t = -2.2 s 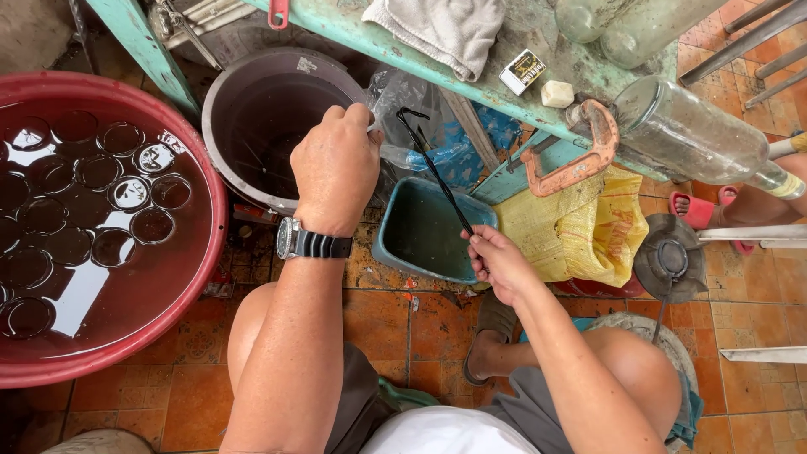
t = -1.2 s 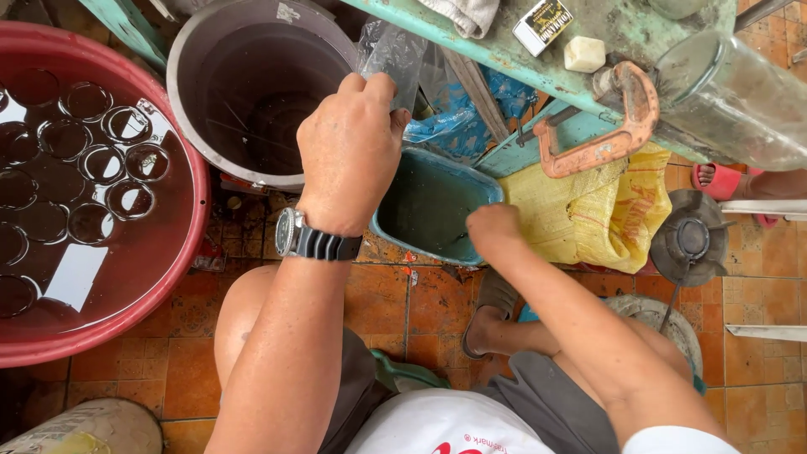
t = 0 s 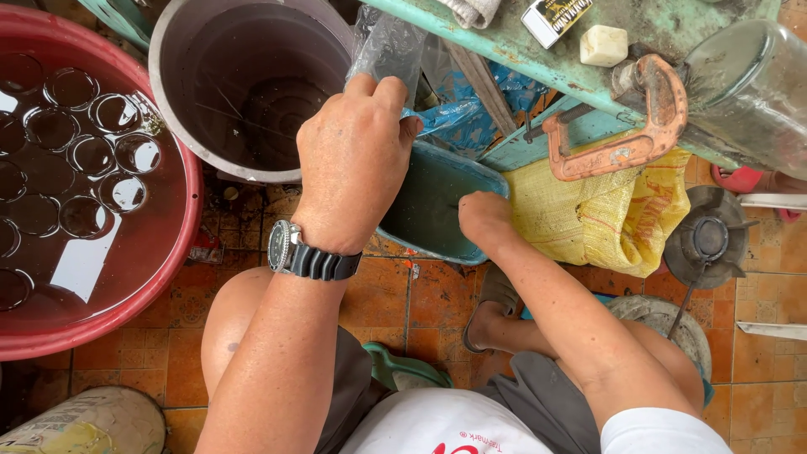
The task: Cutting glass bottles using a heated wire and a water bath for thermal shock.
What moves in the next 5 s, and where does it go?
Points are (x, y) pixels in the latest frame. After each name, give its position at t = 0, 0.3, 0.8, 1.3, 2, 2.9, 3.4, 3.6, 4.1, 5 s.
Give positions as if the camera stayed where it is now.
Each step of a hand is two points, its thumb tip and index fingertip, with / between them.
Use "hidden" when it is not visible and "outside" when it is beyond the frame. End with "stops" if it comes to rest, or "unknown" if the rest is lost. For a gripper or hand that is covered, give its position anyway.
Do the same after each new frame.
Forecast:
black twisted wire hook: (454, 207) (453, 209) hidden hidden hidden (482, 222) (472, 249) (474, 257) (468, 261) (455, 177)
cut-off glass bottle neck: hidden hidden hidden hidden hidden hidden hidden hidden (409, 206) (411, 69)
clear plastic bag: (388, 50) (386, 48) (382, 48) (381, 48) (381, 48) (386, 49) (393, 50) (393, 50) (395, 57) (389, 80)
left hand: (415, 120)/(393, 108) (415, 123)/(386, 118) (412, 125)/(385, 118) (416, 128)/(389, 122) (415, 127)/(387, 118) (419, 126)/(394, 112) (417, 124)/(397, 104) (415, 120)/(394, 103) (394, 118)/(379, 100) (352, 115)/(343, 106)
right hand: (481, 220)/(470, 229) (480, 222)/(461, 213) (475, 214)/(466, 204) (476, 225)/(464, 220) (490, 229)/(475, 234) (506, 226)/(508, 235) (495, 252)/(489, 267) (499, 262)/(490, 276) (501, 283)/(488, 289) (506, 244)/(484, 234)

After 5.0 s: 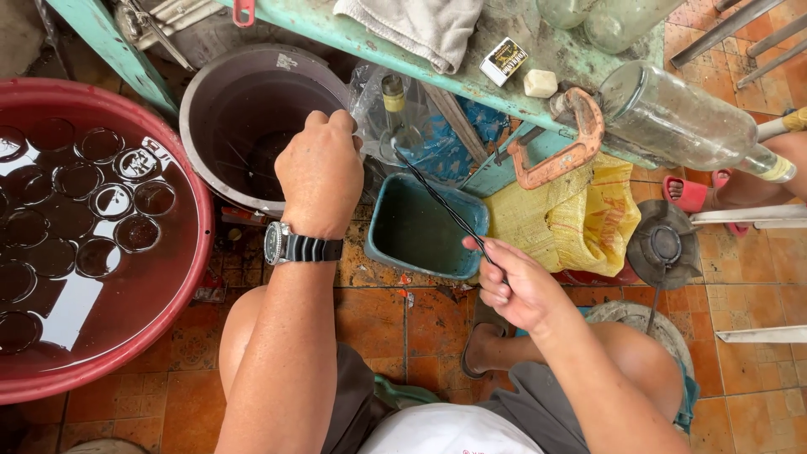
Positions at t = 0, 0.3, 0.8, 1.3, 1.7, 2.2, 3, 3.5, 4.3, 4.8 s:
black twisted wire hook: (439, 199) (441, 180) (453, 177) (440, 159) (445, 210) (478, 83) outside stops
cut-off glass bottle neck: (397, 111) (410, 107) (426, 131) hidden hidden hidden hidden hidden hidden hidden
clear plastic bag: (382, 116) (381, 109) (391, 116) (389, 114) (398, 123) (386, 127) (386, 127) (407, 121) (416, 151) (430, 151)
left hand: (353, 144)/(347, 138) (353, 141)/(345, 136) (366, 142)/(357, 137) (372, 145)/(361, 136) (367, 147)/(356, 142) (316, 140)/(314, 146) (353, 148)/(340, 147) (398, 161)/(383, 145) (395, 129)/(398, 133) (402, 127)/(409, 132)
right hand: (486, 246)/(467, 240) (467, 216)/(453, 210) (458, 206)/(452, 199) (443, 213)/(448, 197) (470, 274)/(465, 248) (538, 228)/(530, 179) (418, 103)/(404, 89) (494, 270)/(491, 269) (492, 282)/(491, 275) (491, 279)/(491, 271)

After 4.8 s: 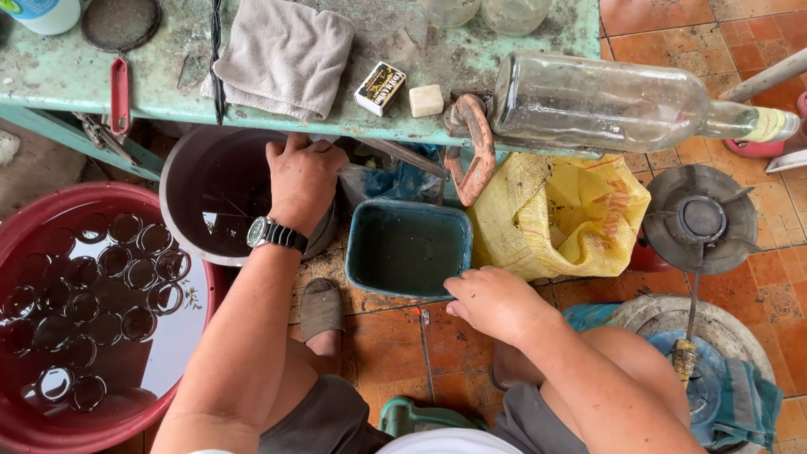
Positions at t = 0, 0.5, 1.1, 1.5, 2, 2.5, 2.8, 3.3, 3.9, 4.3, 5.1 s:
light gray cloth: (284, 57) (284, 57) (294, 37) (207, 6) (380, 311) (396, 265) (308, 192) (278, 39) stops
curved metal rod with yellowish handle: (690, 323) (690, 323) (690, 323) (690, 323) (690, 323) (690, 323) (690, 323) (690, 323) (690, 323) (682, 349) (723, 334)
left hand: (331, 165)/(337, 169) (345, 221)/(348, 181) (356, 84)/(303, 57) (193, 32)/(215, 84) (411, 358)/(396, 314) (429, 333)/(428, 297) (346, 246)/(338, 242) (333, 153)/(320, 118) (341, 248)/(309, 277) (358, 255)/(333, 266) (351, 286)/(348, 280)
right hand: (451, 305)/(456, 294) (448, 315)/(451, 299) (430, 322)/(444, 309) (420, 299)/(430, 288) (411, 356)/(414, 357) (427, 300)/(423, 313) (417, 314)/(407, 281) (425, 340)/(416, 327) (755, 404)/(735, 385) (678, 375)/(697, 380) (721, 369)/(715, 378)

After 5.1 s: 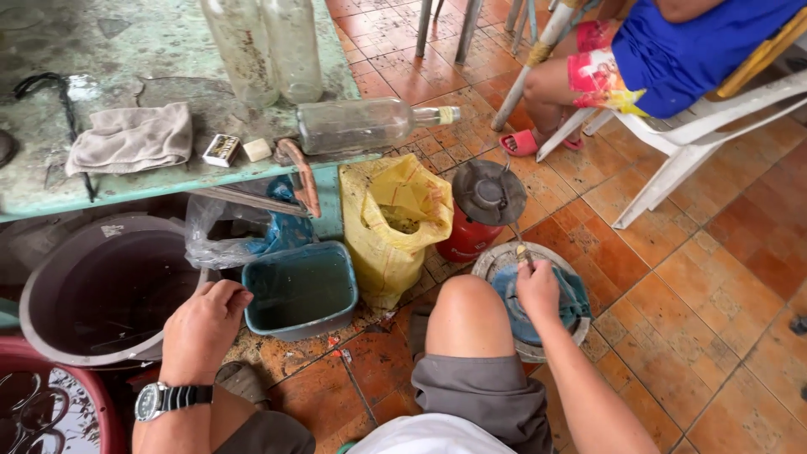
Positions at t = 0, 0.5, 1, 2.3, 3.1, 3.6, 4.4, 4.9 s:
curved metal rod with yellowish handle: (521, 245) (455, 206) (404, 226) stops
left hand: (244, 296)/(241, 296) (271, 269)/(258, 274) (351, 142)/(339, 87) (345, 146)/(336, 103) (340, 157)/(336, 98) (339, 156)/(339, 99) (338, 157)/(331, 104) (339, 147)/(336, 104)
right hand: (524, 262)/(527, 272) (446, 236)/(434, 247) (414, 263)/(396, 285) (409, 264)/(398, 289) (403, 266)/(392, 282) (404, 265)/(392, 281) (403, 268)/(393, 281) (407, 261)/(411, 289)

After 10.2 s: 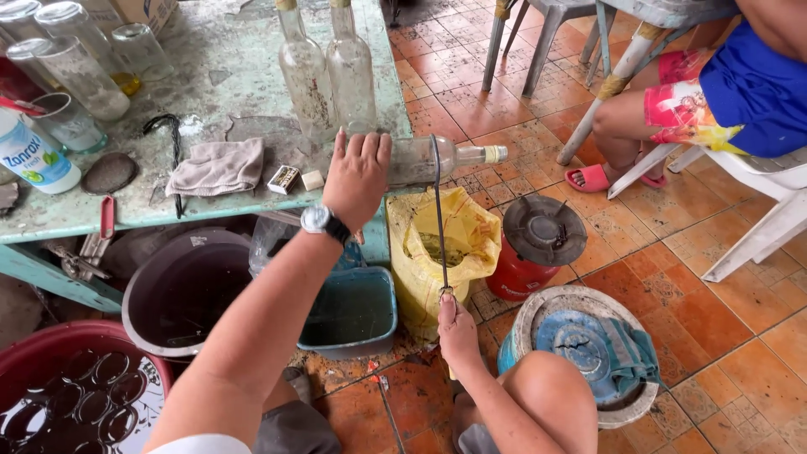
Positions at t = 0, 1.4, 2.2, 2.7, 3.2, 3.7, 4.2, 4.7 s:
left hand: (381, 191)/(384, 140) (385, 166)/(392, 133) (384, 184)/(384, 143) (382, 168)/(386, 135) (380, 191)/(383, 140) (383, 184)/(385, 138) (380, 189)/(386, 142) (381, 191)/(386, 139)

